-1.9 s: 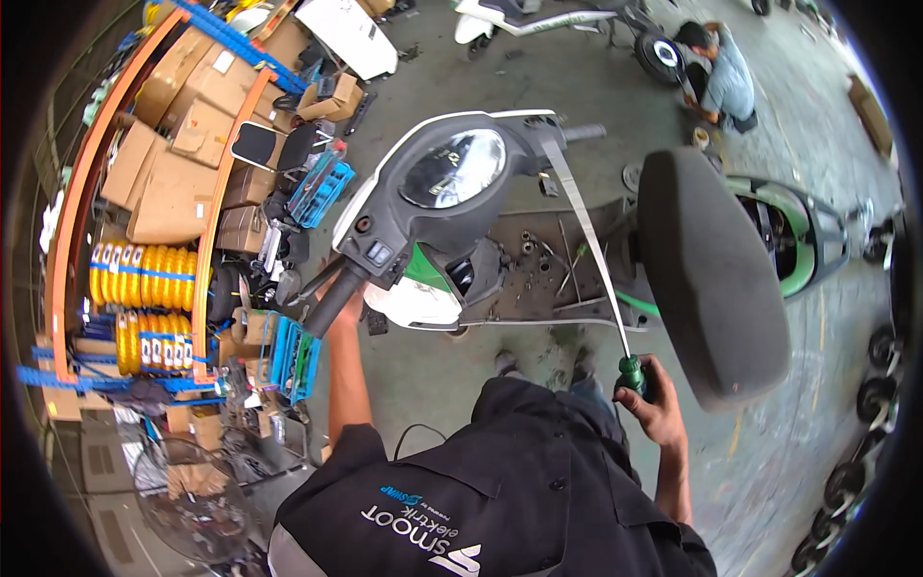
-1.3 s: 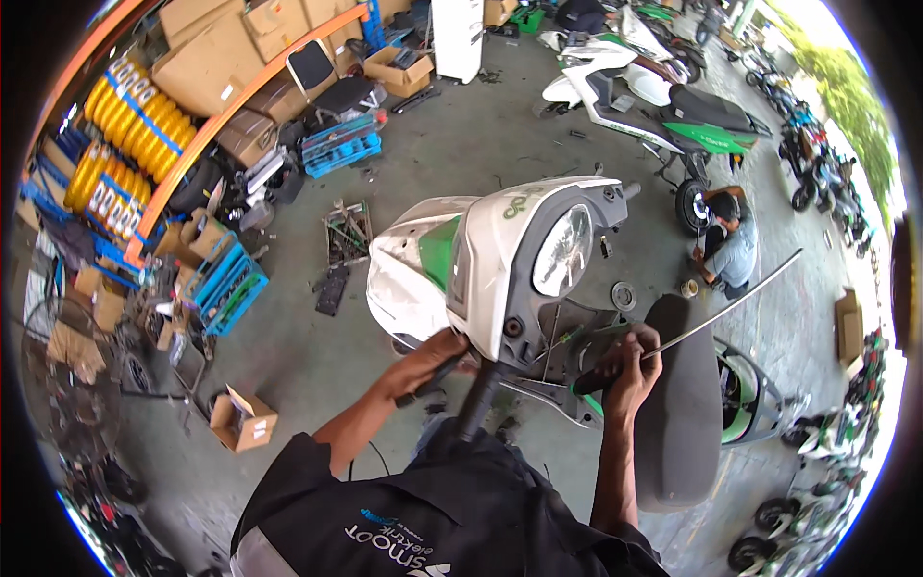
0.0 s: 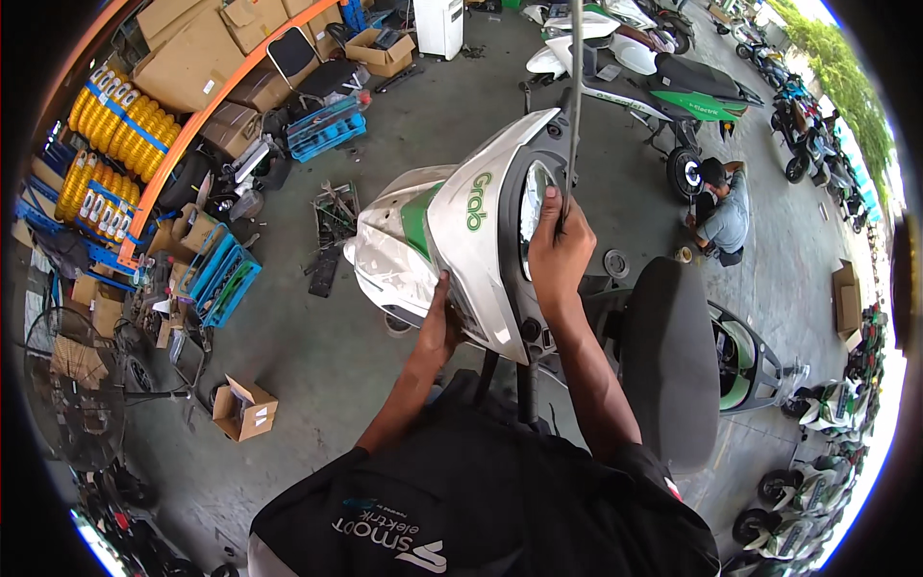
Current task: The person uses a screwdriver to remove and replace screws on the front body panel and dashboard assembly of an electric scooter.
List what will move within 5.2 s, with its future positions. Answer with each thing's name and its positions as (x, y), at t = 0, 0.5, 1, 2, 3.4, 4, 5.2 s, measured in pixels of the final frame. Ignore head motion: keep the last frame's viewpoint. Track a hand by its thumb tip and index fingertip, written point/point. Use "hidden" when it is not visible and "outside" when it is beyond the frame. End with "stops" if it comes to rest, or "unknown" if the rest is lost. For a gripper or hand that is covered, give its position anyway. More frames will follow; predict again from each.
long green-handled screwdriver: (573, 144) (483, 183) (462, 190) (507, 176) (499, 237) (509, 245) (540, 151)
scooter handlebar and dashboard assembly: (512, 234) (520, 240) (511, 236) (498, 219) (510, 225) (507, 227) (500, 222)
left hand: (444, 275)/(468, 279) (396, 223)/(408, 226) (427, 187)/(416, 181) (416, 182)/(445, 190) (491, 256)/(425, 233) (482, 265)/(431, 243) (523, 140)/(497, 129)
right hand: (547, 197)/(548, 211) (536, 220)/(542, 227) (527, 209)/(533, 225) (531, 215)/(545, 189) (495, 297)/(557, 264) (504, 299)/(556, 266) (511, 190)/(557, 178)

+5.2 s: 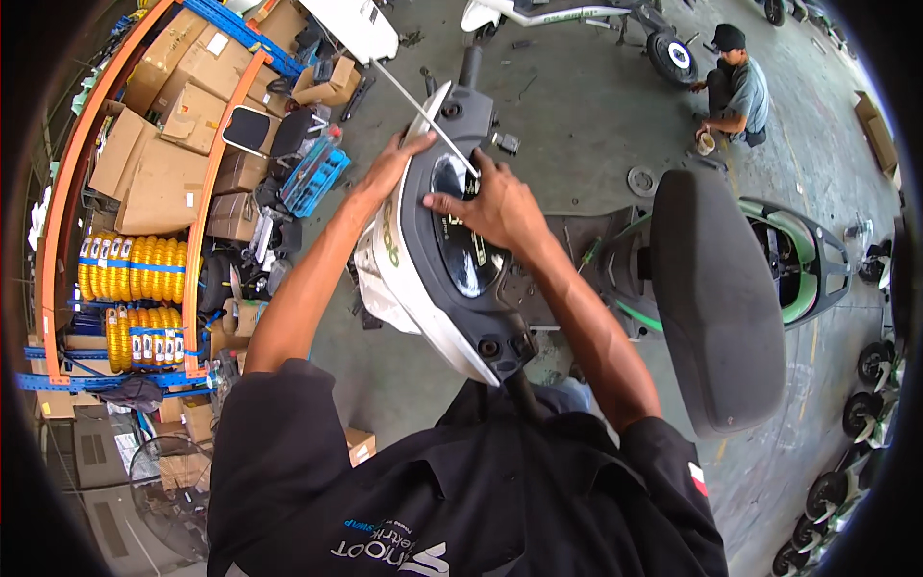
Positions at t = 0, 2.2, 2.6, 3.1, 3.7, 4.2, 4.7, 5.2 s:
long green-handled screwdriver: (448, 143) (585, 376) (563, 372) (577, 331) (585, 306) (572, 287) (585, 279) (588, 278)
scooter handlebar and dashboard assembly: (450, 234) (463, 199) (467, 201) (418, 296) (410, 318) (418, 317) (409, 325) (409, 325)
left hand: (430, 139)/(413, 133) (446, 265)/(432, 250) (450, 258)/(434, 245) (470, 282)/(415, 255) (466, 279)/(455, 248) (459, 267)/(440, 247) (454, 265)/(439, 246) (450, 269)/(437, 249)
right hand: (430, 207)/(489, 156) (571, 394)/(575, 371) (570, 416)/(575, 370) (590, 437)/(609, 401) (614, 410)/(633, 371) (616, 392)/(632, 339) (636, 393)/(644, 337) (640, 386)/(644, 329)

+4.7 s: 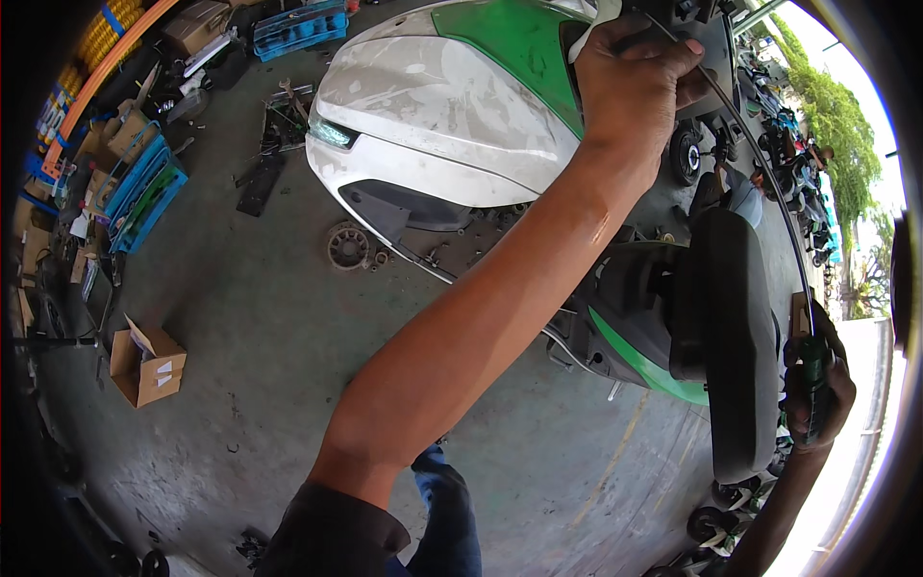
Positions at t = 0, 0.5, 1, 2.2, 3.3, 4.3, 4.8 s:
long green-handled screwdriver: (779, 202) (771, 206) (768, 198) (780, 187) (759, 222) (653, 220) (683, 211)
left hand: (694, 50)/(659, 24) (695, 46)/(667, 21) (715, 90)/(683, 56) (596, 29)/(600, 21) (720, 102)/(704, 87) (653, 63)/(650, 62) outside
right hand: (830, 353)/(808, 301) (826, 348)/(797, 296) (795, 403)/(799, 341) (807, 393)/(837, 362) (773, 434)/(799, 401) (643, 418)/(630, 385) (698, 411)/(682, 370)

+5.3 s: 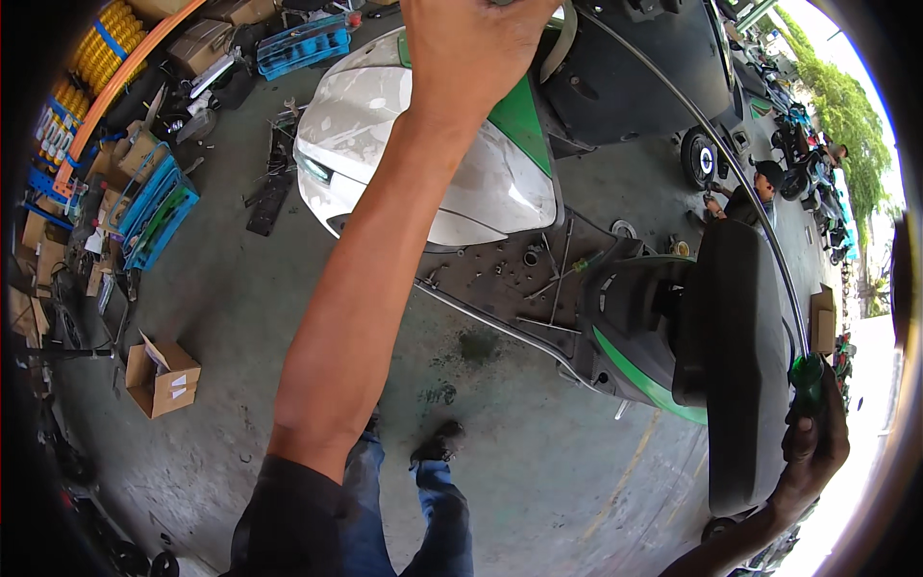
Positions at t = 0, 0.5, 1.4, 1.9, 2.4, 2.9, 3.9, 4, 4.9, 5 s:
long green-handled screwdriver: (751, 190) (754, 192) (683, 201) (637, 223) (705, 213) (731, 228) (810, 225) (818, 222) (836, 204) (842, 214)
scooter handlebar and dashboard assembly: (635, 29) (635, 29) (635, 29) (635, 29) outside outside outside outside outside outside
left hand: outside outside outside (575, 61)/outside (595, 104)/(569, 6) (613, 115)/outside (690, 41)/outside (669, 31)/outside (666, 27)/outside (674, 29)/outside
right hand: (809, 418)/(827, 368) (814, 416)/(830, 362) (705, 437)/(718, 384) (589, 500)/(612, 437) (726, 470)/(734, 424) (730, 512)/(772, 445) (809, 462)/(836, 429) (822, 451)/(841, 419) unknown

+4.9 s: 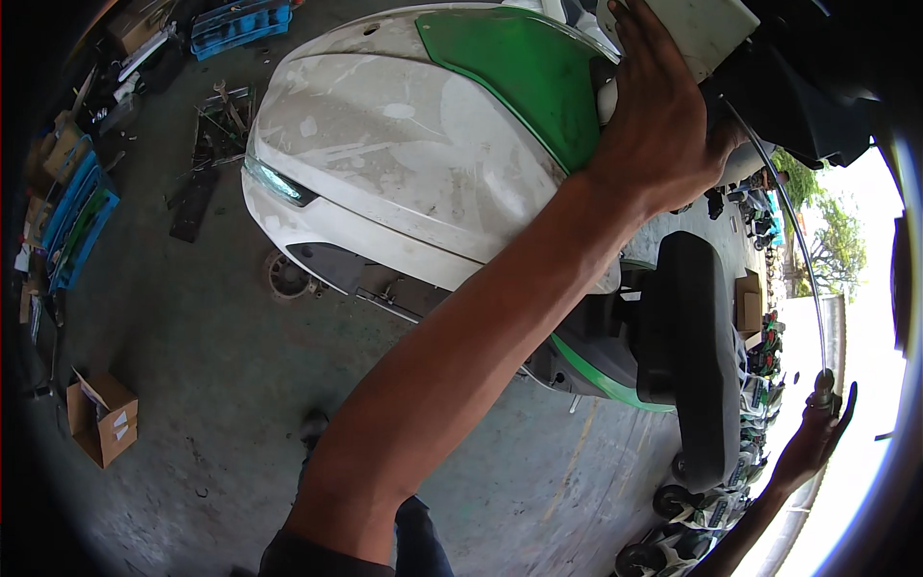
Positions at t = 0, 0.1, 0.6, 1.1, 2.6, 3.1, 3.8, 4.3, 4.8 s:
long green-handled screwdriver: (803, 252) (808, 262) (808, 258) (806, 256) (754, 261) (683, 291) (685, 292) (675, 296) (674, 287)
scooter handlebar and dashboard assembly: (786, 79) (792, 89) (786, 79) (787, 85) (752, 76) (763, 92) stops
left hand: (742, 115)/(628, 2) (748, 119)/(636, 7) (735, 117)/(638, 6) (731, 114)/(642, 8) (660, 183)/(614, 77) (638, 187)/(608, 74) (628, 183)/(613, 78) stops
right hand: (843, 423)/(852, 385) (846, 428)/(851, 385) (837, 426)/(849, 394) (829, 431)/(848, 405) (790, 453)/(808, 409) (720, 440)/(743, 411) (716, 428)/(741, 411) (720, 437)/(719, 405) (693, 438)/(737, 413)

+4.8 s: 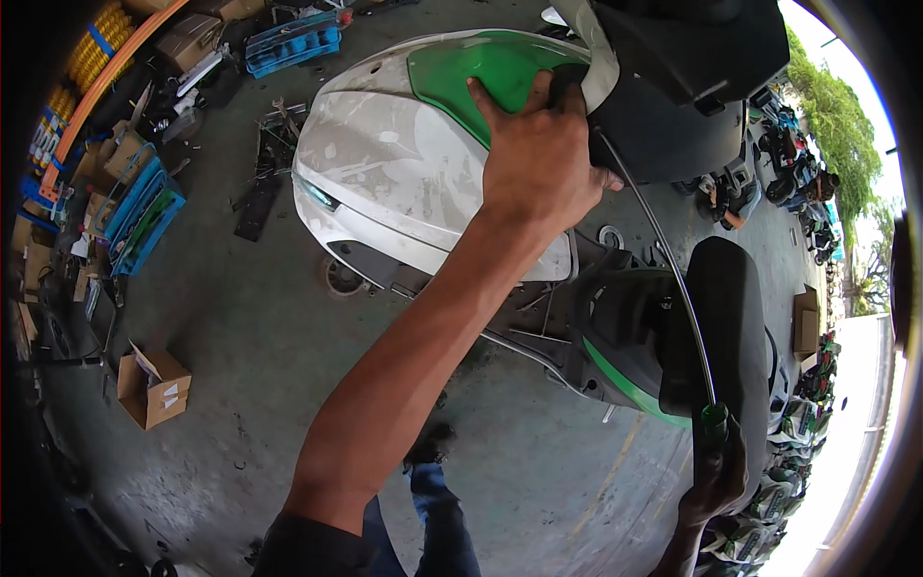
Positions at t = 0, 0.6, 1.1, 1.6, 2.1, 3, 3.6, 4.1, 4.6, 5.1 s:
long green-handled screwdriver: (681, 286) (688, 280) (696, 281) (696, 288) (689, 292) (776, 255) (785, 227) (790, 219) (784, 251) (770, 246)
scooter handlebar and dashboard assembly: (681, 58) (681, 58) (681, 58) (681, 58) (681, 58) (669, 49) (680, 71) (676, 93) (676, 95) (680, 85)
left hand: (613, 178)/(576, 79) (615, 175)/(573, 95) (613, 171)/(569, 91) (617, 169)/(569, 93) (618, 174)/(574, 104) (594, 79)/outside (598, 12)/outside (597, 32)/outside outside (582, 10)/outside
right hand: (695, 450)/(742, 427) (714, 445)/(733, 417) (732, 458)/(733, 425) (702, 460)/(714, 426) (708, 464)/(739, 423) (788, 479)/(813, 433) (799, 432)/(826, 402) (811, 395)/(833, 375) (803, 478)/(813, 429) (813, 478)/(831, 424)

